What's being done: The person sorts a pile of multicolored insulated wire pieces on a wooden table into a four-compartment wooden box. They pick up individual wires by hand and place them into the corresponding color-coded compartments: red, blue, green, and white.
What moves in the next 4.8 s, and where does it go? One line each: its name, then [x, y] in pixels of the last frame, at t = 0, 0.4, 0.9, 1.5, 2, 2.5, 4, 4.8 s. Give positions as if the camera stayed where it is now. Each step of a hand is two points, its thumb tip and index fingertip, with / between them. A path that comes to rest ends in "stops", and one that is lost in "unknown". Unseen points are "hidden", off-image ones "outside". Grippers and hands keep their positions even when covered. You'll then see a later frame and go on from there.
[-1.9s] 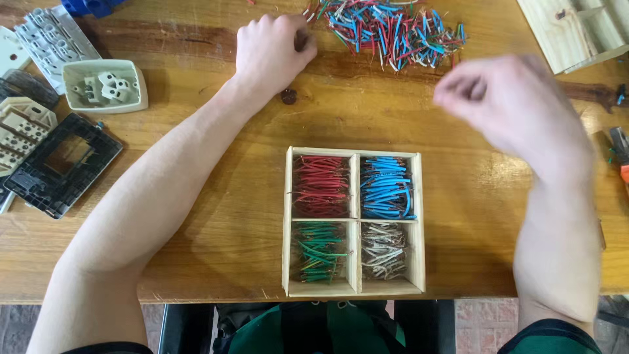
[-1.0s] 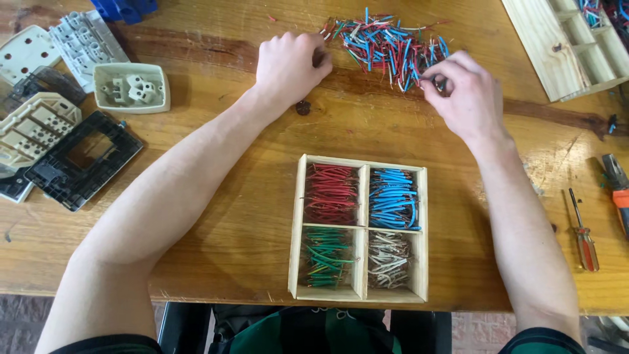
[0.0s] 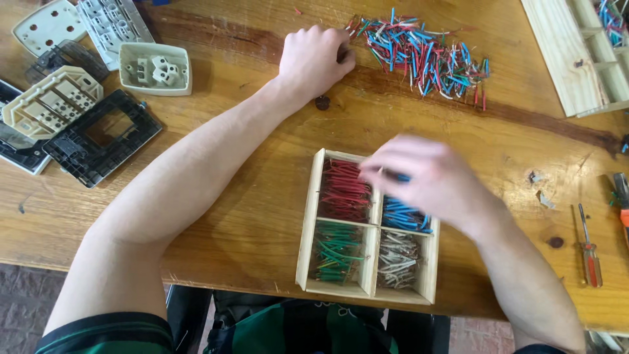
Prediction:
short curved white wire: [352, 32] [352, 32] [352, 32] [353, 34] [361, 31] [400, 36] [343, 36] hidden
left hand: [345, 52]/[334, 56] [355, 51]/[349, 27] [340, 36]/[346, 30] [329, 44]/[360, 19] [338, 41]/[362, 16] [423, 142]/[433, 147] [331, 40]/[332, 26] [430, 242]/[441, 249]
right hand: [363, 184]/[358, 173] [448, 110]/[444, 116] [438, 114]/[436, 120] [432, 116]/[430, 120] [431, 117]/[429, 121] stops

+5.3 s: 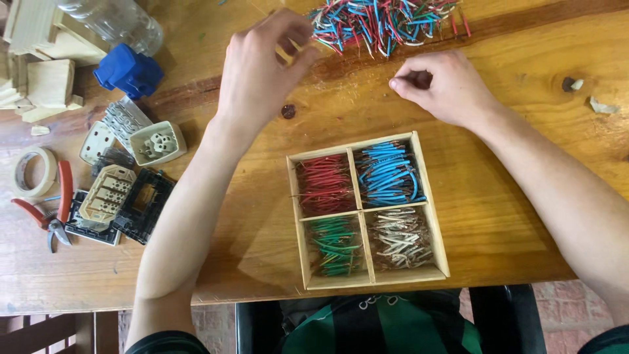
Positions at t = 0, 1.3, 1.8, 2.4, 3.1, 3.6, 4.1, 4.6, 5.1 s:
long white wire: hidden hidden hidden [315, 35] [426, 227] [413, 222] [403, 213] [391, 220] [379, 227]
left hand: [312, 61]/[314, 52] [334, 76]/[327, 48] [311, 72]/[338, 52] [295, 52]/[314, 30] [393, 220]/[394, 220] [382, 218]/[388, 221] [382, 235]/[375, 238] [383, 222]/[390, 230] [394, 183]/[391, 162]

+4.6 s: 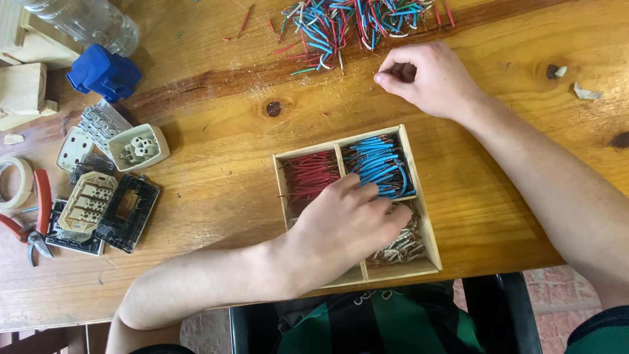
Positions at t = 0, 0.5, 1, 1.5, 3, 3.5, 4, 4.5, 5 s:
long white wire: [381, 214] [370, 221] stops
green wire: [304, 71] [304, 71] [309, 70] [307, 97] hidden hidden hidden hidden hidden
thin red wire: [286, 48] [286, 48] [286, 48] [286, 48] [286, 48] [276, 55] [272, 59] [281, 107] hidden
left hand: [374, 216]/[381, 224] [383, 177]/[378, 155] [296, 73]/[296, 73] [291, 93]/[294, 96] [269, 68]/[270, 56] [272, 61]/[267, 58] [264, 59]/[262, 62] [263, 115]/[276, 120] [290, 146]/[289, 131]

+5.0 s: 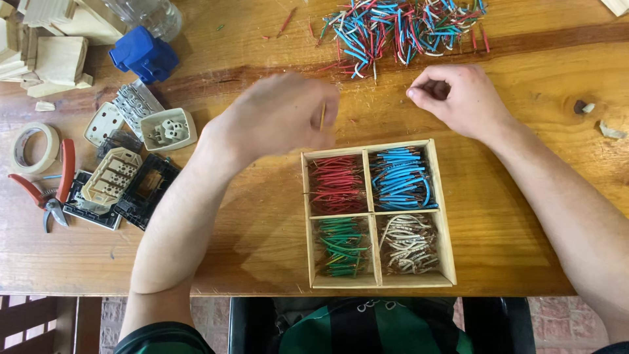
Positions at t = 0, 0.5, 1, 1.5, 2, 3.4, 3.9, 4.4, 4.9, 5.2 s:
straight red wire: [327, 65] [336, 70] [320, 96] hidden hidden hidden hidden hidden hidden hidden
long red wire: hidden hidden hidden hidden hidden [316, 23] [307, 5] [333, 78] [335, 178] [341, 171]
left hand: [320, 147]/[320, 132] [339, 81]/[340, 70] [305, 97]/[327, 69] [332, 158]/[350, 131] [342, 80]/[340, 73] [293, 22]/[310, 20] [286, 1]/[288, 13] [314, 62]/[329, 62] [318, 146]/[327, 154] [310, 166]/[312, 175]

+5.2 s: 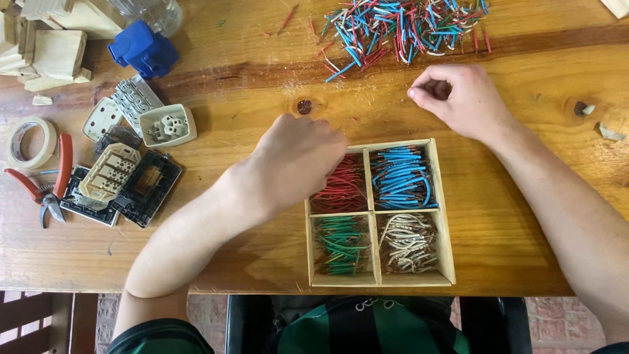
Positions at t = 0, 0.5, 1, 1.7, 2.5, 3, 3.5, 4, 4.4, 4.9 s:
long red wire: [341, 169] [351, 158] [352, 160] [354, 159] [346, 158] stops
blue wire: [341, 72] [341, 72] [341, 72] [341, 72] [341, 72] [345, 70] [392, 129] [404, 174] hidden hidden
left hand: [310, 164]/[312, 172] [314, 146]/[333, 149] [314, 164]/[317, 175] [311, 174]/[336, 177] [321, 165]/[326, 144] [329, 80]/[328, 75] [364, 127]/[370, 131] [388, 179]/[382, 169] [337, 72]/[342, 66] [321, 74]/[337, 63]

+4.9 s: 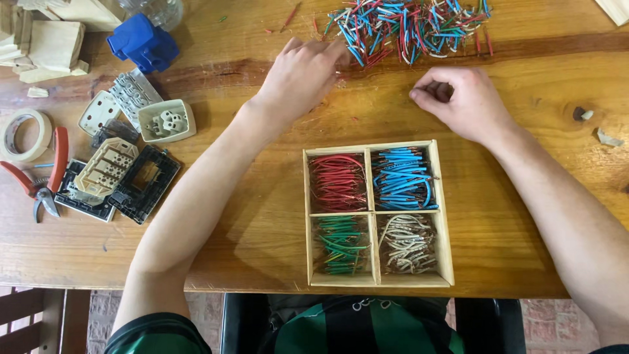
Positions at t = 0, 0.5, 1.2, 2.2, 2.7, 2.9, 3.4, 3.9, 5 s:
short red wire piece: [337, 76] [340, 146] hidden hidden hidden hidden hidden hidden hidden
red wire piece: hidden [369, 61] [369, 61] [369, 61] [369, 61] [369, 61] [359, 71] [328, 111] hidden
left hand: [323, 73]/[339, 61] [340, 143]/[341, 136] [336, 77]/[337, 72] [381, 156]/[396, 153] [419, 174]/[412, 161] [358, 75]/[359, 71] [345, 72]/[341, 72] [317, 102]/[314, 110] [321, 151]/[309, 143]

